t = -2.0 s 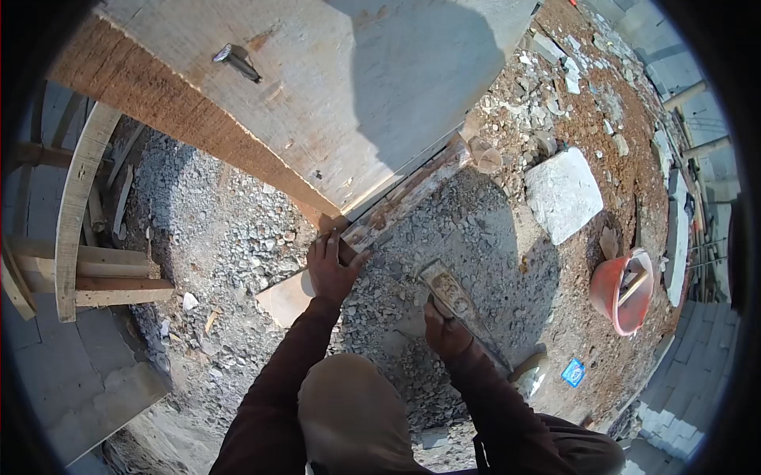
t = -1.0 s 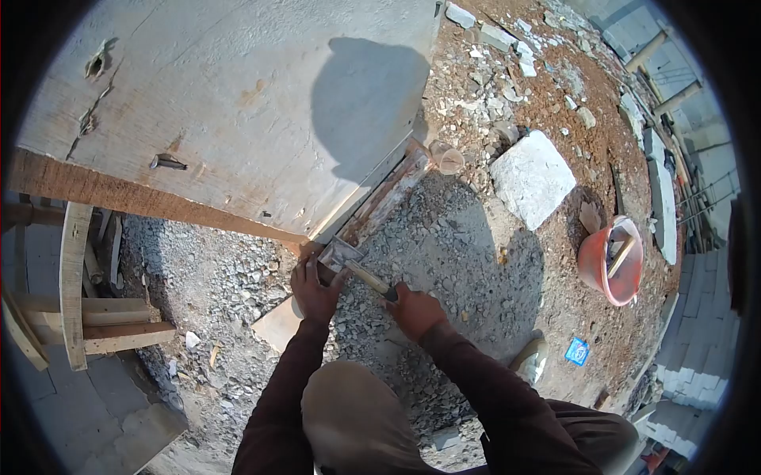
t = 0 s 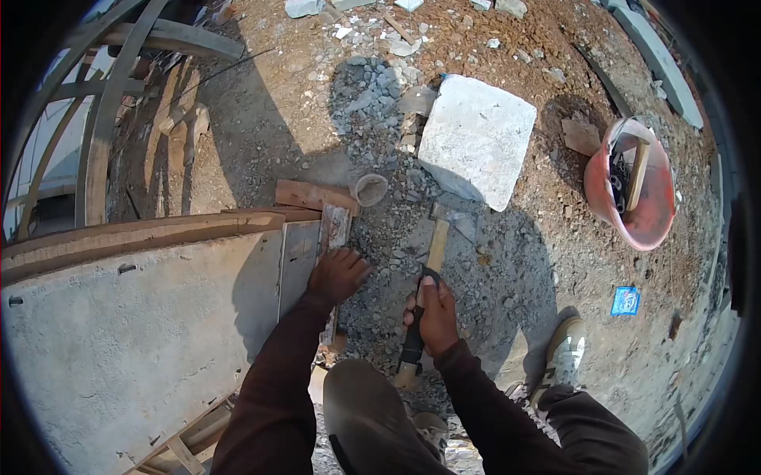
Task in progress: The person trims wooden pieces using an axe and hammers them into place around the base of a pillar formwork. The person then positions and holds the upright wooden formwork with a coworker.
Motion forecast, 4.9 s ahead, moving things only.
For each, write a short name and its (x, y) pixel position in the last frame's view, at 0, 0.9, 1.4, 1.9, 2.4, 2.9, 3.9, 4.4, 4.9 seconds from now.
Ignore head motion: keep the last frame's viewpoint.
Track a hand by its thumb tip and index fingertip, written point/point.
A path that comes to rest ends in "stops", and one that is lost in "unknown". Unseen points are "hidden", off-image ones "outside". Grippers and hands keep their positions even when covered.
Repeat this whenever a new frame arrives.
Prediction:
axe with taped wooden handle: (435, 255) (353, 249) (354, 253) (366, 251) (482, 306) stops
left hand: (369, 272)/(362, 268) (359, 275)/(359, 265) (363, 271)/(361, 263) (359, 276)/(358, 267) (372, 269)/(363, 270) (369, 268)/(360, 267) (368, 268)/(363, 262) (371, 266)/(364, 261) (447, 232)/(444, 226)
right hand: (423, 281)/(416, 288) (339, 258)/(338, 261) (340, 268)/(342, 276) (356, 269)/(357, 283) (515, 266)/(517, 260) (614, 149)/(617, 151) (613, 140)/(616, 133) (619, 148)/(623, 140) (661, 167)/(650, 166)

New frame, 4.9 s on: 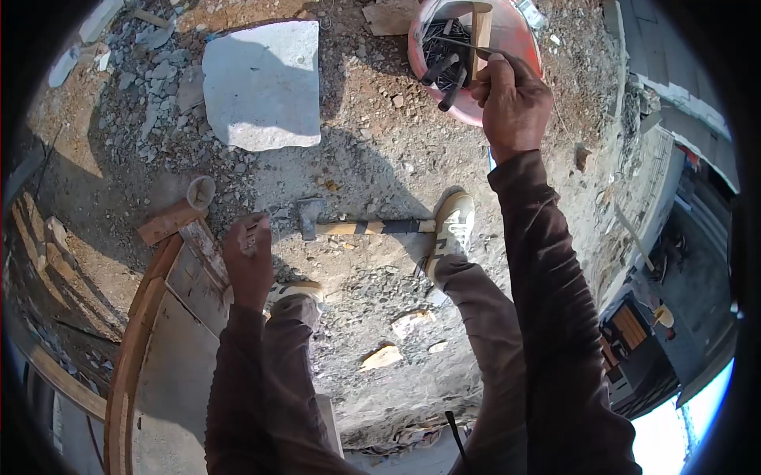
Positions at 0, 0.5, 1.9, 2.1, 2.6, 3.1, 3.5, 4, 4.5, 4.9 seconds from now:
axe with taped wooden handle: (351, 227) (351, 227) (259, 235) (225, 229) (209, 220) (225, 202) (230, 211) (249, 258) (227, 265) (225, 266)
metal nail: (466, 46) (252, 200) (180, 209) (178, 210) (181, 212) (181, 217) (179, 218) hidden hidden hidden
left hand: (266, 219)/(263, 212) (254, 208)/(253, 199) (186, 214)/(183, 211) (184, 212)/(183, 211) (185, 214)/(184, 210) (184, 219)/(186, 211) (180, 222)/(184, 215) (176, 237)/(157, 229) (180, 238)/(149, 211) (188, 241)/(158, 212)
right hand: (495, 58)/(480, 56) (322, 230)/(334, 212) (275, 281)/(278, 267) (241, 271)/(247, 254) (226, 256)/(231, 238) (231, 261)/(240, 225) (233, 265)/(244, 233) (247, 296)/(251, 300) (226, 301)/(235, 300) (226, 302)/(234, 300)

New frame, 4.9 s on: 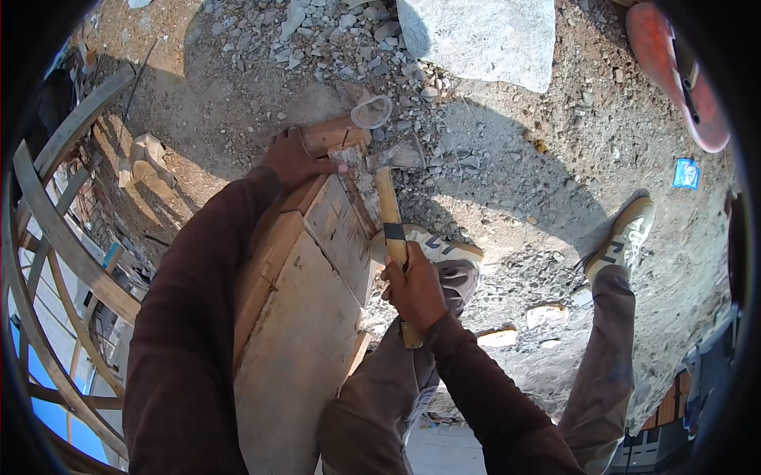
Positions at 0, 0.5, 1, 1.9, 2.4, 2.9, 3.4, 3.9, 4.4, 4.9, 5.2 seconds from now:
axe with taped wooden handle: (390, 211) (383, 175) (375, 139) (405, 162) (412, 133) (386, 162) (452, 195) (450, 183) (416, 157) (443, 111) (380, 162)
left hand: (339, 170)/(296, 130) (339, 170)/(299, 131) (338, 171)/(299, 130) (339, 145)/(345, 138) (330, 147)/(342, 141) (327, 148)/(339, 146) (343, 171)/(302, 129) stops
right hand: (387, 259)/(395, 258) (403, 223)/(419, 215) (410, 183)/(423, 198) (430, 220)/(444, 218) (429, 204)/(443, 202) (412, 216)/(428, 213) (447, 243)/(432, 254) (434, 231)/(422, 244) (421, 219)/(434, 218) (445, 185)/(459, 190) (409, 204)/(429, 199)

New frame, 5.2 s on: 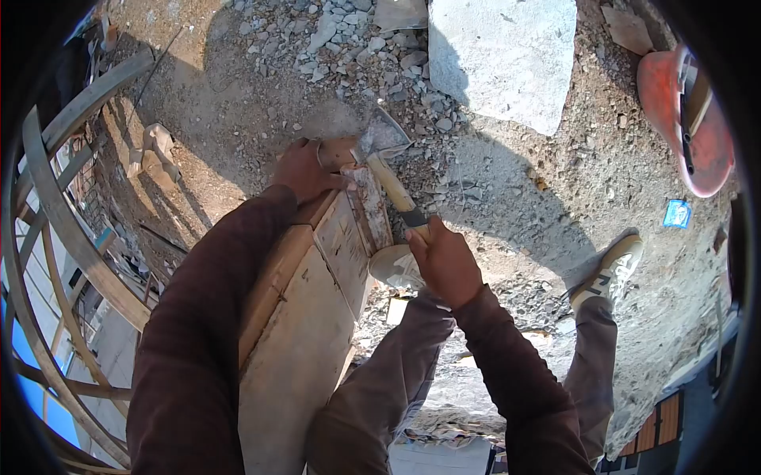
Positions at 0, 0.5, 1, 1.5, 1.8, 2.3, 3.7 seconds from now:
axe with taped wooden handle: (394, 188) (402, 186) (412, 190) (452, 152) (393, 188) (392, 160) (622, 357)
right hand: (417, 230)/(435, 227) (417, 233)/(435, 234) (431, 246)/(447, 246) (451, 226)/(468, 224) (411, 233)/(427, 228) (417, 214)/(433, 206) (602, 397)/(598, 400)

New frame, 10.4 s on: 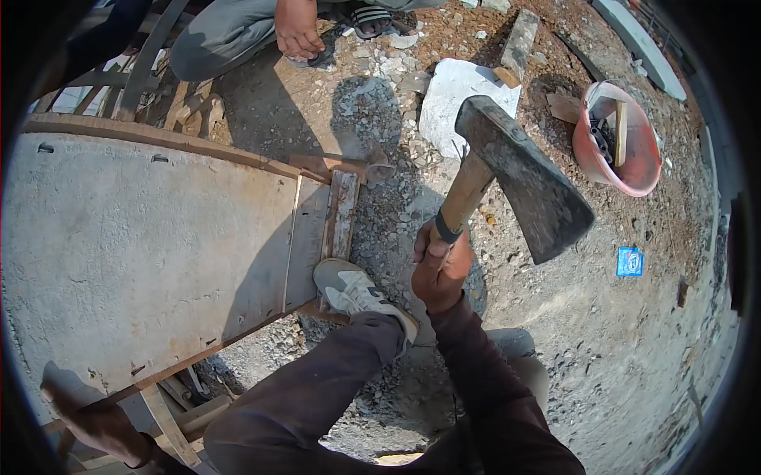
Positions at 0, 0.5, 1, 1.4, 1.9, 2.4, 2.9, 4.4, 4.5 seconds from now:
axe with taped wooden handle: (473, 184) (456, 243) (369, 199) (367, 196) (378, 172) (491, 167) (368, 201) (488, 311) (489, 305)
right hand: (432, 236)/(428, 230) (413, 256)/(404, 246) (381, 233)/(391, 240) (381, 231)/(391, 233) (392, 217)/(402, 225) (416, 231)/(406, 222) (378, 232)/(392, 239) (489, 336)/(507, 316) (484, 324)/(500, 296)

